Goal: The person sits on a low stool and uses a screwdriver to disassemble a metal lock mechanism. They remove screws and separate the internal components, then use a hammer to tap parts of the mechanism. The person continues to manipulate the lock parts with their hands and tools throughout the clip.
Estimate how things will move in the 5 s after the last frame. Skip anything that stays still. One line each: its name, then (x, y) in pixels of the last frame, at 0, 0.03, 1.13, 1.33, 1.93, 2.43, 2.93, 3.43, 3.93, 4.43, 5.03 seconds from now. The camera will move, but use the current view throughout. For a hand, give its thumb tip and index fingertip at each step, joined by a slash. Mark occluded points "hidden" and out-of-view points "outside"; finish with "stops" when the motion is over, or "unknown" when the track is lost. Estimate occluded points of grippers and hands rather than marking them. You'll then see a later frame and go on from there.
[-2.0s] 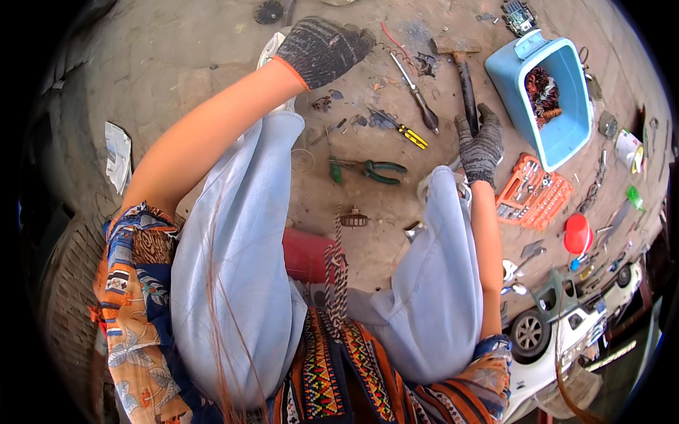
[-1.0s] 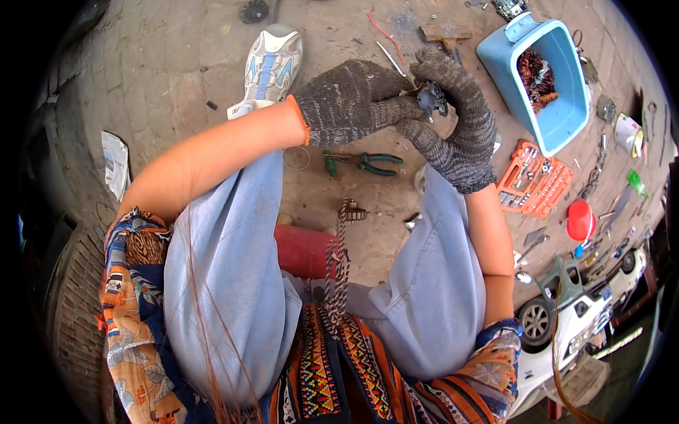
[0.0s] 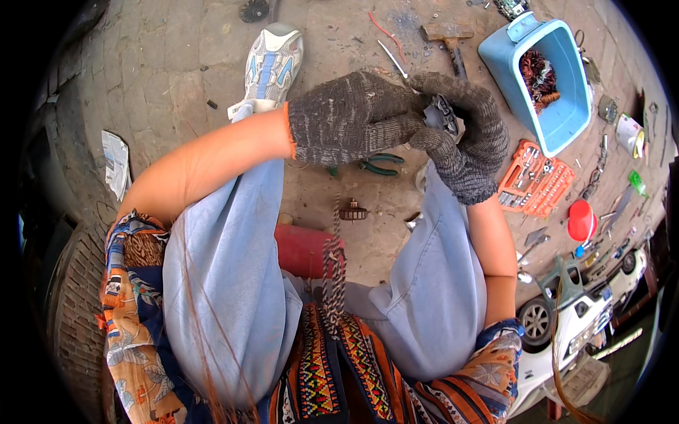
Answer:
dark metal lock mechanism: (442, 114) (442, 115) hidden hidden outside hidden outside outside outside (351, 404) (356, 326)
green-handled screwdriver: (332, 170) (332, 170) (332, 170) (332, 170) (344, 145) outside outside outside outside outside outside
left hand: (398, 137)/(425, 117) (396, 142)/(426, 124) outside (343, 12)/(344, 3) (383, 31)/(400, 26) unknown
right hand: (406, 138)/(434, 86) (406, 139)/(435, 87) (404, 133)/(408, 115) (368, 145)/(362, 129) (353, 161)/(357, 144) outside/(566, 410) outside outside outside outside outside

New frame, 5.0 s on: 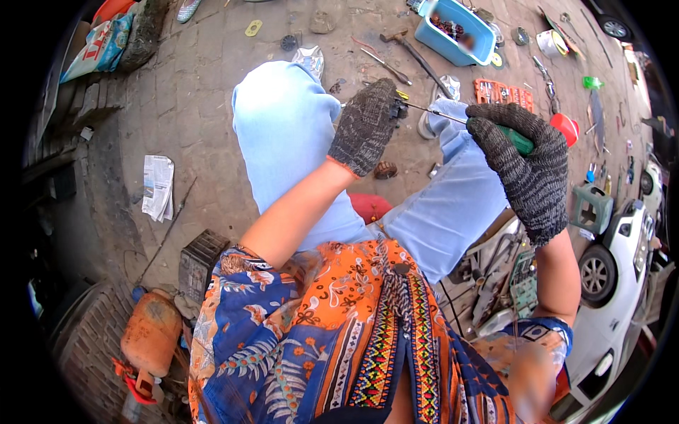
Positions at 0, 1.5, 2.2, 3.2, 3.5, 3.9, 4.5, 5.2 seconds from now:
dark metal lock mechanism: (399, 106) (390, 104) (416, 92) (395, 95) (401, 94) (402, 107) (397, 88) (408, 93)
green-handled screwdriver: (472, 125) (462, 136) (491, 136) (472, 138) (458, 129) (465, 135) (484, 137) (463, 130)
left hand: (389, 119)/(390, 84) (396, 116)/(398, 94) (394, 57)/(423, 95) (397, 96)/(385, 76) (376, 69)/(393, 89) (394, 109)/(390, 74) (381, 67)/(398, 82) (387, 56)/(419, 94)
right hand: (481, 133)/(479, 118) (455, 147)/(449, 138) (499, 160)/(501, 131) (477, 148)/(473, 129) (473, 161)/(473, 137) (471, 147)/(471, 128) (489, 147)/(485, 128) (473, 154)/(475, 131)

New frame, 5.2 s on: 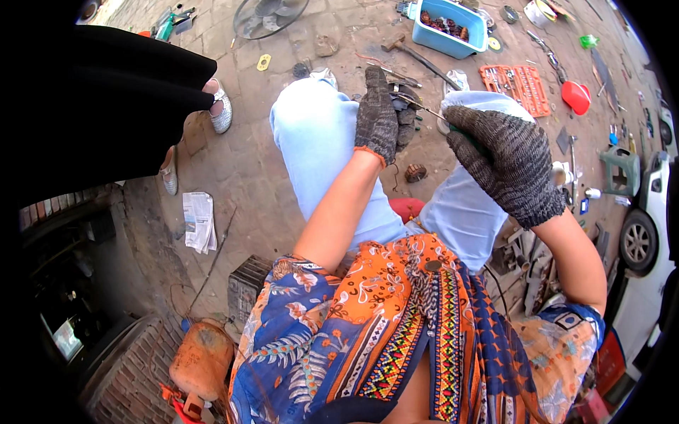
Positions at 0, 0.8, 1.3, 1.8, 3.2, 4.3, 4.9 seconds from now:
dark metal lock mechanism: (399, 98) (409, 95) (397, 102) (371, 103) (389, 111) (398, 122) (406, 85)
green-handled screwdriver: (447, 121) (438, 113) (430, 120) (428, 103) (441, 113) (445, 130) (547, 91)
left hand: (371, 69)/(409, 97) (387, 67)/(413, 98) (402, 113)/(376, 79) (381, 95)/(383, 100) (385, 122)/(373, 93) (400, 120)/(396, 119) (401, 94)/(414, 90)
right hand: (461, 141)/(458, 119) (458, 141)/(451, 117) (440, 131)/(440, 114) (439, 111)/(444, 96) (437, 115)/(441, 108) (465, 134)/(448, 130) (566, 100)/(547, 80)

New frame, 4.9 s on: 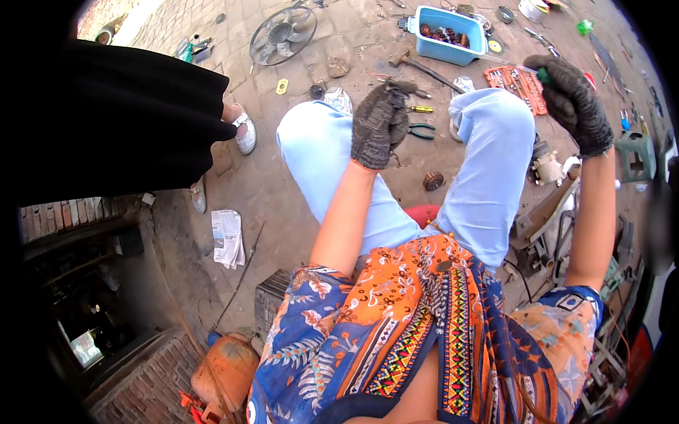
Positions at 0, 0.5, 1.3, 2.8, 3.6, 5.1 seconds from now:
dark metal lock mechanism: (405, 89) (416, 36) outside outside (398, 12) hidden
green-handled screwdriver: (540, 74) (503, 53) (432, 27) outside hidden (400, 20)
left hand: (401, 98)/(414, 93) (417, 52)/(410, 34) (420, 21)/(408, 6) (399, 30)/(404, 14) (400, 13)/outside (393, 55)/(390, 29)
right hand: (560, 80)/(539, 63) (432, 51)/(419, 50) outside (426, 36)/(415, 15) (425, 19)/(409, 17) (384, 51)/(398, 47)

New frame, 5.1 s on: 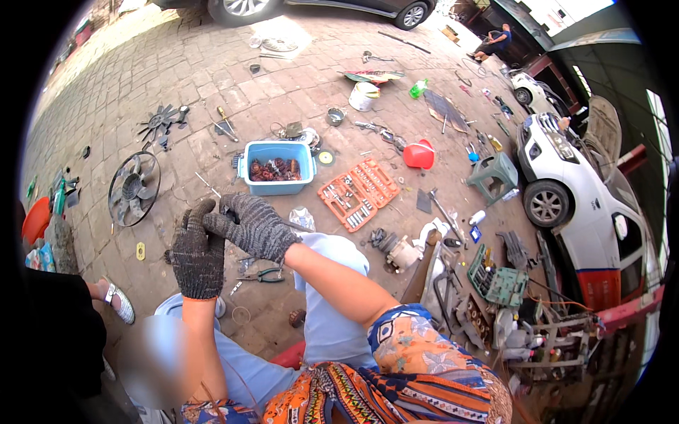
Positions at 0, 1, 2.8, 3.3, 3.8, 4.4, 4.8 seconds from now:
dark metal lock mechanism: hidden (222, 191) (239, 187) (233, 185) (235, 203) (227, 205) (220, 216)
green-handled screwdriver: (215, 192) (218, 170) (249, 152) (239, 151) (243, 133) (239, 206) (218, 187)
left hand: (213, 225)/(208, 205) (231, 216)/(231, 198) (212, 201)/(217, 188) (216, 192)/(222, 180) (222, 202)/(236, 199) (216, 207)/(226, 203) (218, 217)/(230, 220)
right hand: (207, 224)/(219, 214) (235, 206)/(226, 182) (250, 178)/(247, 171) (247, 178)/(238, 165) (242, 169)/(233, 162) (216, 228)/(211, 195) (218, 235)/(208, 208)

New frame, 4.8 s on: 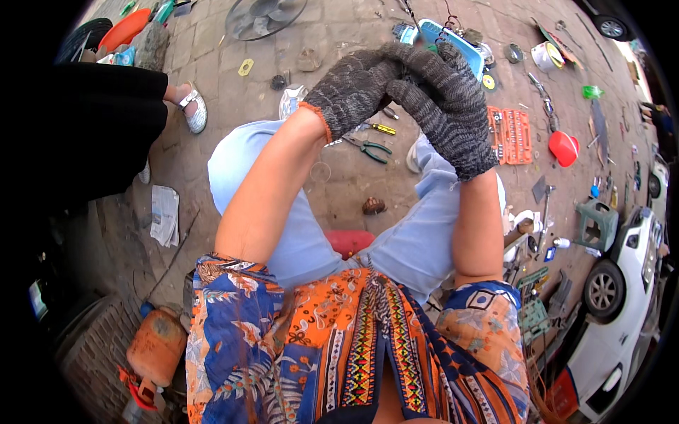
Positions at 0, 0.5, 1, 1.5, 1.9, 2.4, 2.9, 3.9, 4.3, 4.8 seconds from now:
dark metal lock mechanism: (406, 72) (417, 58) (395, 56) (355, 32) (345, 30) (353, 38) (340, 35) (293, 52) (290, 51) (286, 52)
green-handled screwdriver: (428, 40) (470, 46) (452, 36) (415, 53) (391, 65) (389, 67) (367, 68) (335, 76) (307, 64) (321, 78)
left hand: (402, 72)/(411, 83) (397, 45)/(413, 48) (379, 23)/(403, 30) (332, 16)/(350, 25) (328, 7)/(347, 18) (332, 11)/(356, 26) (309, 9)/(338, 13) (278, 32)/(292, 33) (275, 28)/(292, 37) (271, 29)/(285, 38)
right hand: (394, 91)/(398, 54) (418, 79)/(438, 33) (384, 81)/(409, 46) (421, 87)/(425, 51) (416, 104)/(408, 76) (420, 107)/(407, 80) (394, 106)/(383, 74) (346, 93)/(340, 73) (325, 118)/(326, 100) (333, 93)/(323, 77)

